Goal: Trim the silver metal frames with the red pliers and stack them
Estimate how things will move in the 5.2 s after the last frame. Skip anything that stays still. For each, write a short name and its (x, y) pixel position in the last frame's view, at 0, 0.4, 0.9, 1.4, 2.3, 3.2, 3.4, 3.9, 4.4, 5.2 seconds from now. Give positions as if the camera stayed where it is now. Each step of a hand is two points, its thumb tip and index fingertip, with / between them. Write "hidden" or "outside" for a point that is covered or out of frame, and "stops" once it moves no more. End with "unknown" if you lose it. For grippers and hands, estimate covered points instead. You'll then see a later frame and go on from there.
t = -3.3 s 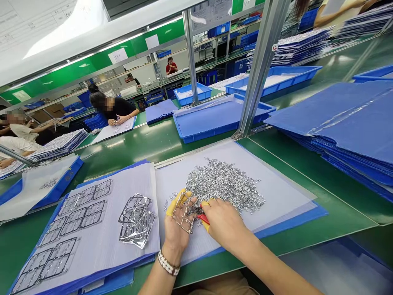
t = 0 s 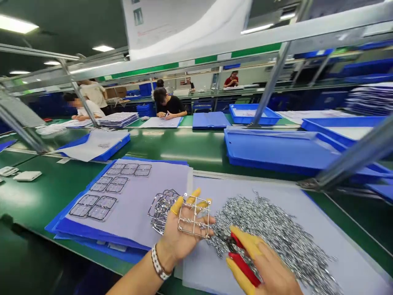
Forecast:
red-handled pliers: (239, 259) (232, 256) (227, 254) (236, 246) (247, 251) (240, 247) (243, 248) (237, 257) (265, 245) (234, 257)
silver metal frame: (195, 216) (218, 235) (217, 232) (220, 238) (221, 236) (221, 236) (220, 234) (220, 231) (234, 237) (214, 230)
left hand: (184, 197)/(201, 191) (217, 212)/(231, 211) (217, 214)/(224, 211) (219, 215)/(231, 215) (216, 213)/(235, 224) (218, 214)/(236, 226) (217, 213)/(235, 224) (217, 211)/(236, 222) (248, 252)/(234, 215) (205, 207)/(220, 204)
right hand: (235, 259)/(234, 232) (233, 255)/(229, 235) (231, 253)/(229, 241) (240, 244)/(237, 228) (252, 251)/(252, 239) (254, 249)/(246, 239) (252, 248)/(248, 237) (248, 258)/(242, 248) (258, 240)/(248, 231) (233, 254)/(229, 234)

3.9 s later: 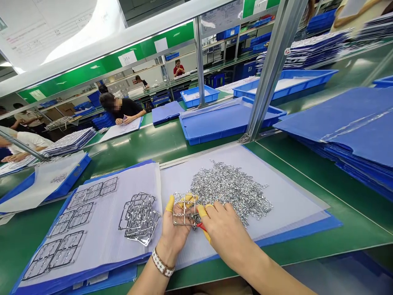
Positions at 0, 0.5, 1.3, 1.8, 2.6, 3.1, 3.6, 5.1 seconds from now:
red-handled pliers: (200, 224) (212, 203) (195, 226) (191, 220) (193, 219) (193, 220) (192, 220) (200, 211)
silver metal frame: (185, 210) (193, 209) (180, 212) (179, 213) (181, 213) (181, 213) (181, 213) (185, 218)
left hand: (176, 194)/(192, 196) (199, 217)/(188, 191) (166, 196)/(179, 187) (170, 198)/(181, 190) (171, 198)/(183, 190) (172, 198)/(183, 191) (174, 198)/(184, 192) (176, 199)/(189, 195)
right hand: (207, 220)/(202, 214) (205, 203)/(202, 199) (195, 224)/(187, 209) (194, 220)/(189, 206) (195, 219)/(190, 207) (195, 220)/(190, 209) (195, 221)/(192, 211) (203, 211)/(200, 202)

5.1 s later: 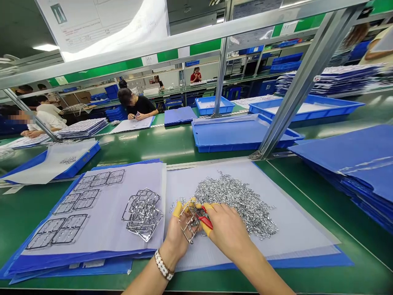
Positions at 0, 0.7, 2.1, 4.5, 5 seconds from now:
red-handled pliers: (204, 218) (203, 219) (210, 229) hidden hidden
silver metal frame: (189, 221) (189, 221) (191, 219) (145, 207) hidden
left hand: (182, 201)/(195, 200) (183, 201)/(195, 200) (182, 198)/(196, 199) (137, 193)/(137, 177) (122, 183)/(122, 164)
right hand: (207, 218)/(205, 210) (207, 219)/(205, 210) (213, 227)/(212, 218) unknown

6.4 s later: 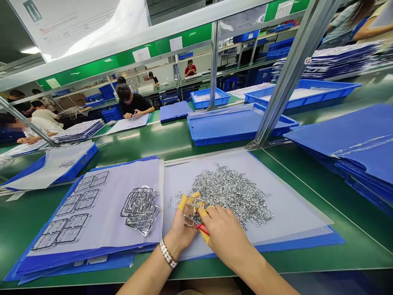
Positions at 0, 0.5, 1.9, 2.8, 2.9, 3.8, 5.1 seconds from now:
red-handled pliers: (202, 227) (206, 216) (209, 216) (206, 224) (206, 224) (191, 231) (201, 218)
right hand: (205, 223)/(202, 215) (209, 214)/(206, 203) (215, 214)/(211, 208) (214, 222)/(208, 216) (215, 223)/(209, 216) (197, 229)/(186, 217) (202, 214)/(200, 204)

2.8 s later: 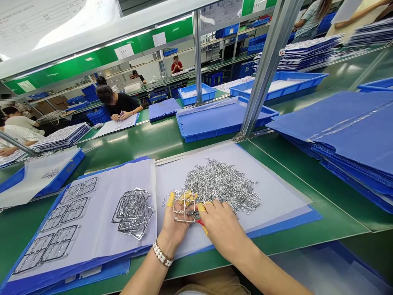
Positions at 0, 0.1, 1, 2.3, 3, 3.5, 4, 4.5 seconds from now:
red-handled pliers: (200, 220) (200, 220) (185, 229) (195, 214) (192, 208) (200, 209) (198, 210) (199, 220)
right hand: (208, 217)/(201, 211) (208, 217)/(202, 211) (191, 225)/(179, 216) (196, 210)/(192, 200) (197, 203)/(193, 198) (203, 208)/(203, 200) (206, 204)/(201, 201) (203, 217)/(201, 212)

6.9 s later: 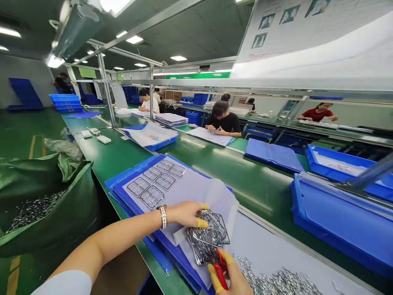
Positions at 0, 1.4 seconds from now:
red-handled pliers: (220, 270) (250, 247)
stack of trimmed silver frames: (206, 237) (225, 223)
left hand: (209, 229)/(211, 211) (220, 221)/(213, 190)
right hand: (214, 263)/(217, 251) (233, 233)/(239, 228)

